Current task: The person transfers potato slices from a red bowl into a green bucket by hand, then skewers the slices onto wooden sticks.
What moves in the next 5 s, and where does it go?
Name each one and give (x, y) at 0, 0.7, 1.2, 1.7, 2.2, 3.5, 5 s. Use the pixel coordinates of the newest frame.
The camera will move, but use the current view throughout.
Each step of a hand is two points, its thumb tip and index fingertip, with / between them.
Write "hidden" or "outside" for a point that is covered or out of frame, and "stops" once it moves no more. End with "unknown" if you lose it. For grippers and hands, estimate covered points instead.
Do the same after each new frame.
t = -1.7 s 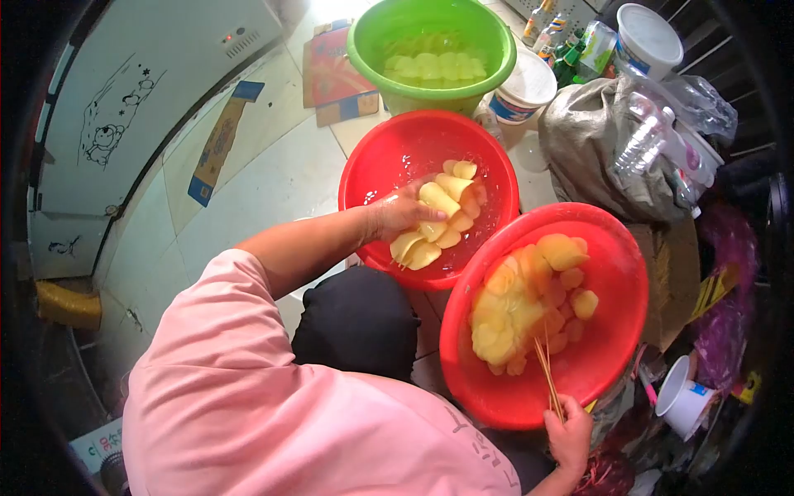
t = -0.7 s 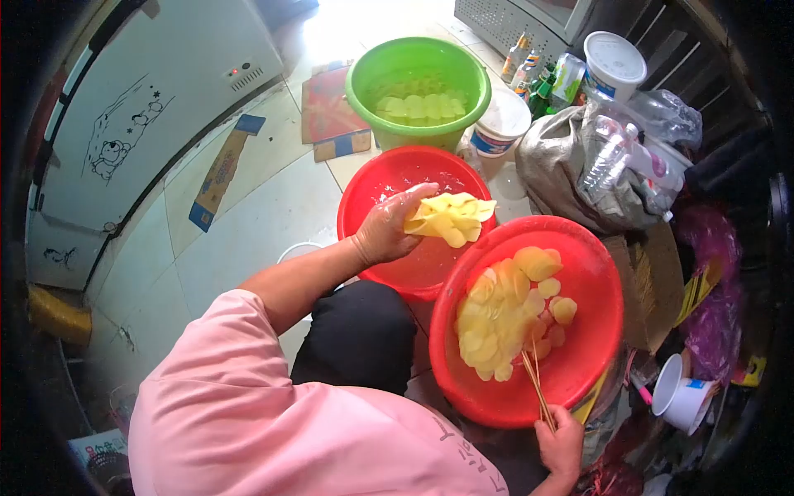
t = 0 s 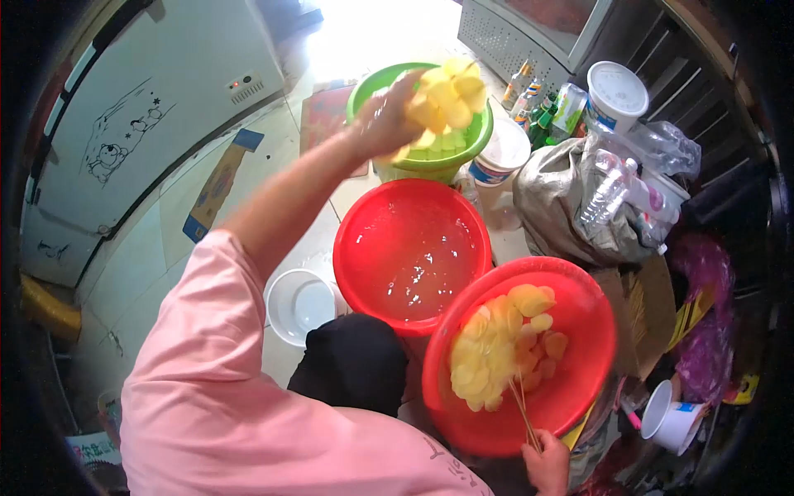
bunch of potato skewers: (444, 102) (436, 130) (441, 132) (431, 140) stops
bundle of wooden skewers: (524, 412) (526, 403) (524, 403) (524, 403) (550, 428) (604, 431) (577, 439)
wooden skewer: hidden hidden hidden hidden hidden (588, 408) (555, 419)
left hand: (421, 121)/(424, 71) (425, 122)/(433, 96) (412, 150)/(441, 135) (414, 147)/(434, 137) (499, 223)/(509, 205) (527, 369)/(527, 357) (563, 357)/(570, 351)
right hand: (528, 446)/(535, 433) (530, 434)/(534, 423) (530, 432)/(533, 422) (530, 434)/(534, 424) (541, 458)/(549, 445) (575, 447)/(579, 435) (546, 462)/(550, 451)

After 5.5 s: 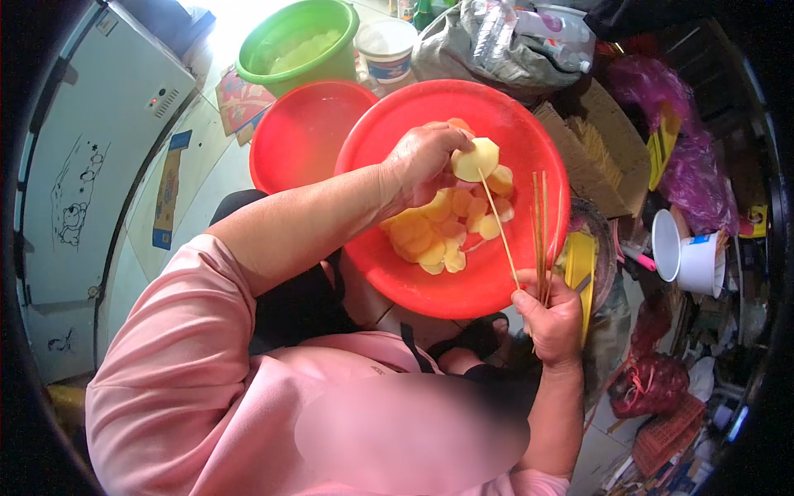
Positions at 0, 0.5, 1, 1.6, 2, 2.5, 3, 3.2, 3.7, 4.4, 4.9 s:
bundle of wooden skewers: (542, 248) (550, 248) (565, 241) (575, 243) (563, 246) (558, 245) (566, 249) (566, 252) (563, 252) (562, 244) (590, 245)
wooden skewer: (500, 227) (506, 212) (507, 188) (525, 210) (510, 208) (492, 207) (502, 204) (502, 207) (499, 210) (501, 200) (537, 201)
potato slice: (475, 159) (507, 214) (522, 250) (538, 262) (529, 267) (521, 275) (528, 276) (527, 279) (526, 282) (524, 271) (550, 266)
potato slice: hidden hidden hidden hidden hidden (449, 119) (462, 113) (467, 117) (472, 132) (513, 235) (545, 227)
left hand: (468, 142)/(475, 141) (502, 195)/(505, 201) (521, 231)/(521, 234) (436, 211)/(438, 195) (441, 220)/(445, 208) (453, 112)/(463, 107) (456, 109)/(457, 101) (466, 109)/(466, 109) (467, 115)/(474, 118) (511, 223)/(506, 224) (469, 179)/(470, 169)
right hand: (518, 293)/(519, 279) (519, 285)/(525, 271) (527, 271)/(533, 264) (541, 276)/(544, 266) (533, 280)/(536, 268) (526, 292)/(526, 275) (533, 292)/(534, 273) (533, 295)/(534, 276) (531, 297)/(531, 280) (528, 286)/(529, 273) (555, 280)/(557, 266)

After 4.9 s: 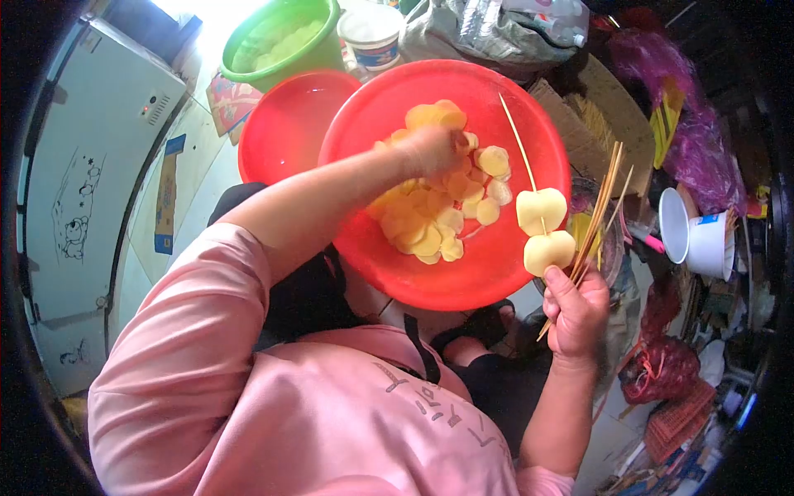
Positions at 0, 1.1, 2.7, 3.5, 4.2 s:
bundle of wooden skewers: (592, 229) (598, 232) (578, 234) (572, 231) (572, 236)
wooden skewer: (531, 182) (538, 189) (516, 197) (504, 185) (507, 190)
potato slice: (548, 253) (555, 256) (539, 263) (531, 265) (531, 269)
potato slice: (541, 211) (548, 216) (527, 224) (519, 224) (520, 228)
potato slice: hidden hidden (479, 148) (469, 96) (473, 107)
left hand: (460, 163)/(462, 152) (476, 184)/(475, 182) (473, 153)/(472, 150) (466, 103)/(463, 96) (463, 84)/(469, 88)
right hand: (554, 269)/(556, 253) (558, 273)/(564, 255) (546, 276)/(548, 263) (536, 280)/(538, 263) (535, 283)/(537, 266)

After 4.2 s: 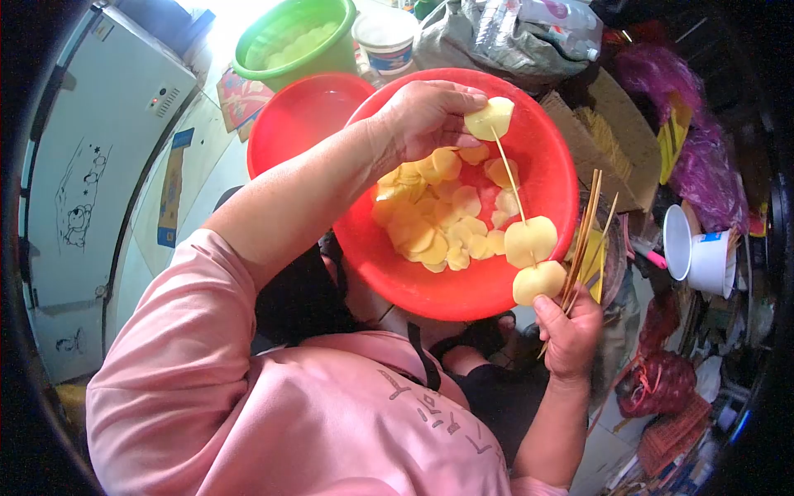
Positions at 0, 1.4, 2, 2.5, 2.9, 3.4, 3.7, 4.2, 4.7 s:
bundle of wooden skewers: (579, 252) (589, 245) (587, 248) (587, 250) (586, 252) (578, 250) (579, 244) (606, 248) (597, 247)
wooden skewer: (519, 203) (527, 201) (519, 201) (514, 199) (520, 202) (513, 197) (516, 198) (542, 202) (532, 206)
potato slice: (538, 283) (547, 270) (543, 277) (543, 279) (544, 281) (535, 279) (536, 276) (559, 274) (552, 275)
potato slice: (530, 242) (540, 236) (534, 240) (533, 242) (535, 245) (528, 242) (530, 239) (554, 238) (544, 239)
potato slice: (489, 119) (529, 202) (523, 203) (519, 205) (526, 207) (518, 205) (521, 205) (545, 202) (535, 206)
potato slice: hidden hidden (477, 109) (475, 100) (489, 112) (488, 123) (510, 171) (533, 169) (523, 174)
left hand: (480, 96)/(485, 100) (470, 204)/(464, 197) (471, 100)/(473, 101) (468, 89)/(473, 87) (478, 99)/(483, 104) (478, 104)/(485, 110) (507, 150)/(507, 159) (504, 144)/(504, 154) (484, 234)/(489, 217)
right hand: (541, 297)/(544, 280) (552, 286)/(556, 271) (548, 293)/(549, 276) (548, 294)/(548, 279) (547, 299)/(549, 279) (538, 296)/(540, 278) (540, 293)/(541, 277) (559, 289)/(563, 276) (557, 292)/(559, 277)

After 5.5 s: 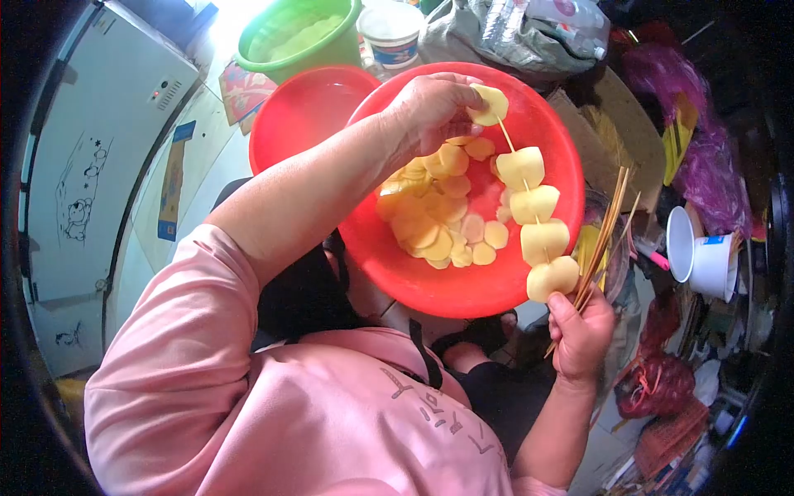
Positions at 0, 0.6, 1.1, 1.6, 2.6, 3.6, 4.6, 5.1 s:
bundle of wooden skewers: (599, 250) (601, 251) (594, 253) (598, 252) (604, 239) (576, 228) (550, 212) (525, 237)
wooden skewer: (526, 196) (530, 199) (524, 203) (525, 205) (535, 211) (523, 221) stops
potato slice: (552, 279) (556, 277) (547, 282) (542, 282) (559, 270) (557, 253) stops
potato slice: (533, 205) (536, 207) (530, 212) (531, 211) (537, 212) (522, 221) stops
potato slice: (520, 167) (524, 172) (517, 175) (519, 175) (523, 186) (508, 204) stops
potato slice: (488, 105) (495, 106) (494, 116) (501, 123) (510, 165) (493, 192) stops
left hand: (483, 103)/(484, 88) (491, 95)/(494, 94) (489, 94)/(494, 99) (498, 102)/(500, 111) (487, 123)/(486, 131) (461, 208)/(464, 184) (447, 179)/(442, 171) (490, 129)/(491, 130)
right hand: (557, 295)/(559, 281) (559, 295)/(561, 279) (551, 300)/(554, 284) (550, 302)/(554, 283) (568, 286)/(570, 275) (566, 265)/(574, 260) (557, 256)/(552, 258) (522, 263)/(518, 251)

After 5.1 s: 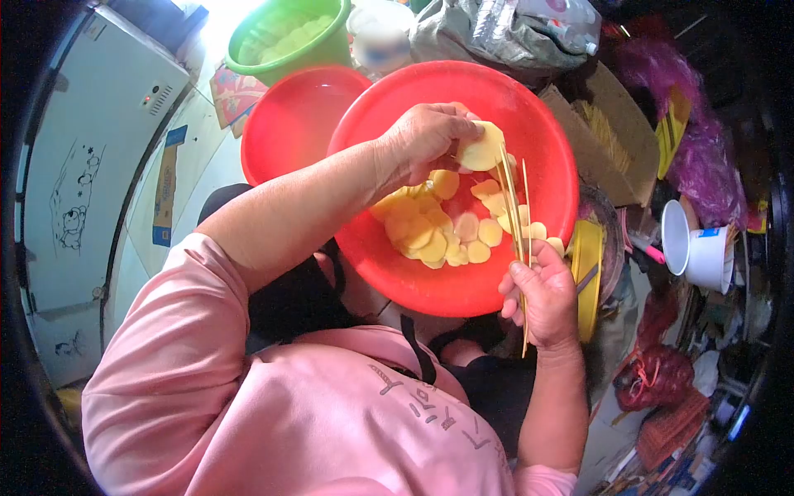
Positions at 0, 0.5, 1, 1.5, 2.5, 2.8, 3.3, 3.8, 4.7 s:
bundle of wooden skewers: (519, 236) (533, 241) (538, 235) (543, 231) (562, 240) (555, 240) stops
wooden skewer: hidden (507, 210) (510, 214) (515, 214) (518, 184) (507, 186) (498, 188) (499, 191) (485, 183)
potato slice: (480, 146) (490, 145) (499, 168) (515, 206) (534, 243) (527, 246) (520, 247) (522, 248) (517, 254)
left hand: (482, 128)/(482, 129) (486, 134)/(486, 128) (495, 151)/(496, 152) (514, 177)/(507, 182) (450, 177)/(446, 163) (447, 182)/(443, 166) (454, 193)/(452, 177) (450, 205)/(450, 182) (435, 80)/(438, 79)
right hand: (517, 261)/(513, 250) (517, 262)/(520, 264) (515, 264)/(520, 261) (521, 253)/(521, 254) (542, 253)/(535, 252) (533, 258)/(527, 257) (527, 260)/(522, 259) (529, 261)/(524, 261) (521, 269)/(520, 265)

